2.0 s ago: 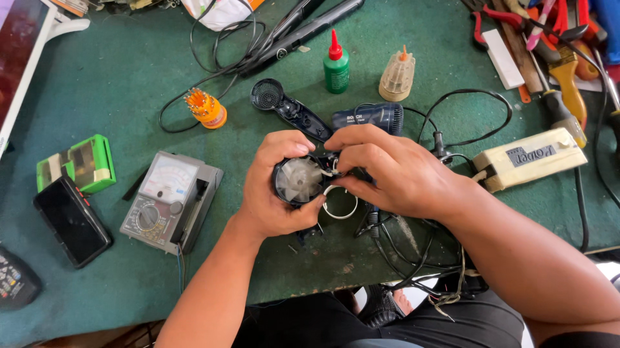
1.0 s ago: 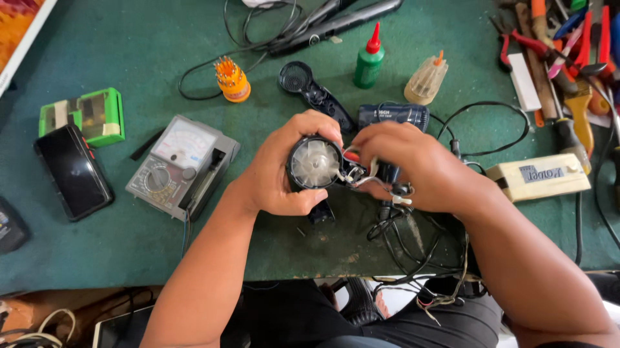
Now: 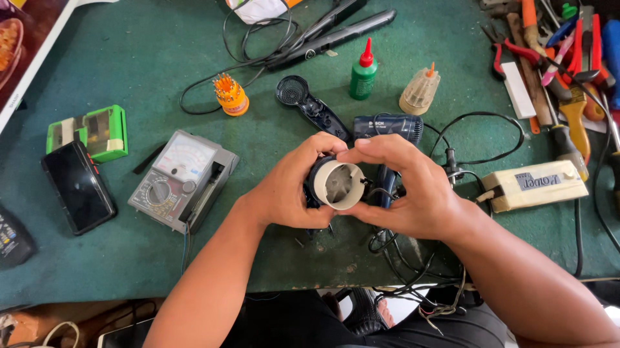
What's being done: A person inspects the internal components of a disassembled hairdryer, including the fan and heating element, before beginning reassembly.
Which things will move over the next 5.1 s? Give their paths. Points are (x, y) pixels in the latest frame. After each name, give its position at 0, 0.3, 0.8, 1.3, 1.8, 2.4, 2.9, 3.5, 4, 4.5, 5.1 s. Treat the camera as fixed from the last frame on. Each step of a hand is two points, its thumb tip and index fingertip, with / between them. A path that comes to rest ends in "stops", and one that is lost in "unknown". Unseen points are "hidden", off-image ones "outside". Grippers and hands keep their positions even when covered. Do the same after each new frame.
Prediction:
white plastic ring: (340, 185) (341, 182) (347, 175) (344, 182) (341, 185) (346, 181) (367, 164) (383, 149) (382, 149) (392, 144) (378, 148)
left hand: (332, 209)/(344, 152) (338, 207)/(343, 149) (344, 205)/(342, 146) (349, 211)/(340, 147) (348, 211)/(341, 149) (343, 205)/(337, 145) (343, 196)/(331, 145) (342, 197)/(332, 146) (342, 199)/(334, 151) stops
right hand: (344, 207)/(363, 145) (347, 206)/(341, 157) (344, 196)/(347, 152) (349, 208)/(346, 158) (344, 208)/(346, 159) (346, 202)/(348, 156) (353, 189)/(383, 154) (366, 165)/(377, 138) (369, 161)/(375, 140) (372, 157)/(381, 155) (363, 172)/(392, 152)

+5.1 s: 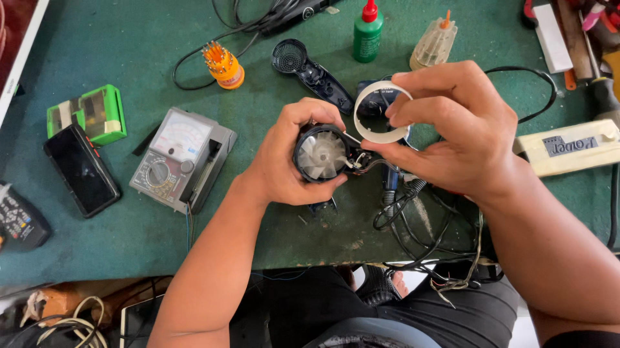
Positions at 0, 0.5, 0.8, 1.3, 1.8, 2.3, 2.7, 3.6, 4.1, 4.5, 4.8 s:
dark blue hairdryer body with fan and heater assembly: (322, 154) (321, 158) (323, 160) (324, 160) (327, 158) (325, 154) (322, 162) (320, 160) (322, 150) (316, 140) (307, 136)
white plastic ring: (383, 113) (383, 119) (383, 115) (382, 120) (377, 124) (379, 113) (367, 119) (360, 107) (359, 106) (361, 106) (356, 103)
left hand: (346, 174)/(327, 120) (342, 182)/(330, 126) (343, 183)/(333, 127) (343, 182)/(334, 127) (342, 183)/(337, 124) (341, 182)/(336, 120) (336, 194)/(356, 121) (336, 195)/(359, 129) (340, 183)/(358, 116) (327, 174)/(353, 107) (316, 169)/(344, 102)
right hand: (365, 142)/(398, 116) (363, 159)/(392, 122) (371, 148)/(402, 126) (368, 159)/(394, 123) (363, 163)/(393, 131) (365, 151)/(396, 119) (361, 154)/(376, 116) (381, 109)/(396, 97) (389, 108)/(392, 103) (391, 109)/(394, 101) (400, 107)/(388, 94)

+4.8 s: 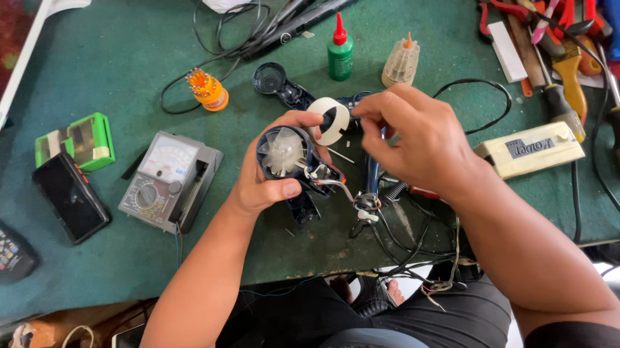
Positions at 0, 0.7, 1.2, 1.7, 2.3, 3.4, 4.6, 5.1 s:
dark blue hairdryer body with fan and heater assembly: (285, 154) (277, 161) (303, 160) (306, 161) (308, 169) (309, 166) (309, 165) (311, 162)
white plastic ring: (327, 121) (332, 132) (341, 136) (344, 136) (318, 170) (323, 164) (322, 166) (324, 156)
left hand: (294, 183)/(318, 120) (282, 198)/(315, 124) (328, 183)/(319, 133) (330, 182)/(321, 133) (325, 191)/(327, 136) (338, 189)/(327, 133) (335, 188)/(317, 132) (335, 186)/(317, 142)
right hand: (371, 122)/(359, 111) (351, 143)/(335, 104) (352, 146)/(340, 111) (348, 165)/(347, 108) (331, 192)/(323, 144) (330, 186)/(319, 143) (331, 183)/(321, 140) (333, 177)/(324, 124)

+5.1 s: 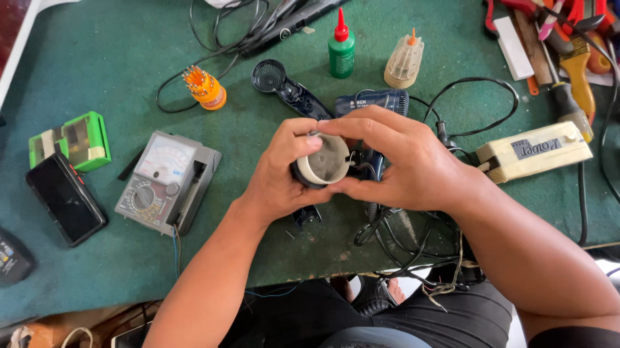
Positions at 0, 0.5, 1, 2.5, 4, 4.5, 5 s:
dark blue hairdryer body with fan and heater assembly: (312, 164) (312, 175) (309, 181) (312, 160) (313, 158) stops
white plastic ring: (325, 159) (322, 176) (322, 183) (330, 150) (377, 140) (381, 133) (384, 139)
left hand: (336, 189)/(318, 144) (339, 194)/(313, 156) (337, 201)/(308, 154) (345, 187)/(313, 112) (338, 177)/(310, 116) (342, 178)/(320, 123) (340, 178)/(318, 126)
right hand: (334, 180)/(326, 126) (334, 202)/(325, 144) (334, 205)/(328, 157) (330, 170)/(318, 125) (346, 157)/(345, 149) (348, 148)/(352, 147) (356, 140)/(357, 138)

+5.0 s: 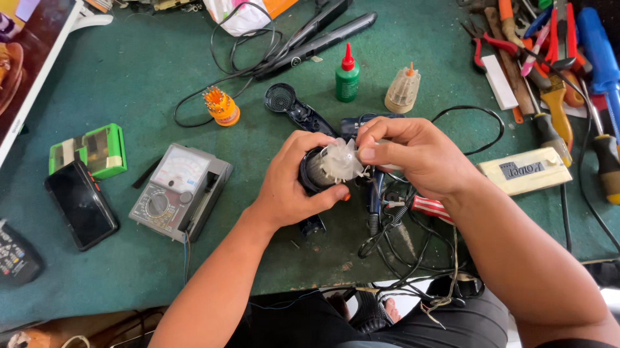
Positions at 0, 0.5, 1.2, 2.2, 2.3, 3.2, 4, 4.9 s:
white plastic ring: (387, 155) (383, 136) (348, 149) (333, 142) (336, 144) (341, 153) (381, 113) (373, 121)
left hand: (348, 188)/(329, 141) (340, 179)/(327, 143) (337, 182)/(327, 144) (329, 174)/(328, 143) (331, 176)/(333, 147) (327, 181)/(351, 153) (323, 183)/(340, 156) (330, 181)/(338, 157)
right hand: (362, 155)/(363, 153) (384, 145)/(366, 129) (351, 177)/(356, 105) (385, 130)/(369, 100) (375, 141)/(360, 105) (353, 162)/(353, 139) (380, 141)/(379, 75) (379, 137)/(393, 124)

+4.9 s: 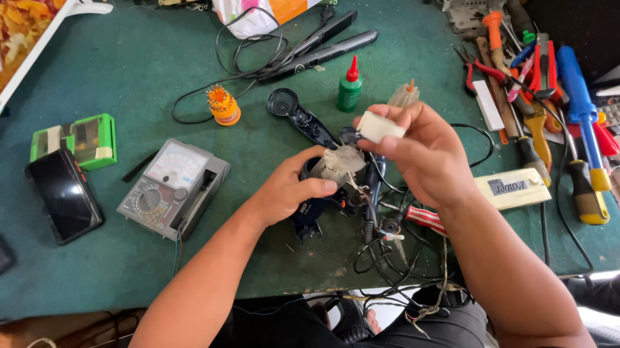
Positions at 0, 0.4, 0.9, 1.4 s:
white plastic ring: (381, 130) (361, 157) (348, 164) (345, 164)
right hand: (385, 146)/(399, 134) (353, 189)/(374, 136) (354, 183)/(351, 134) (357, 177)/(358, 131)

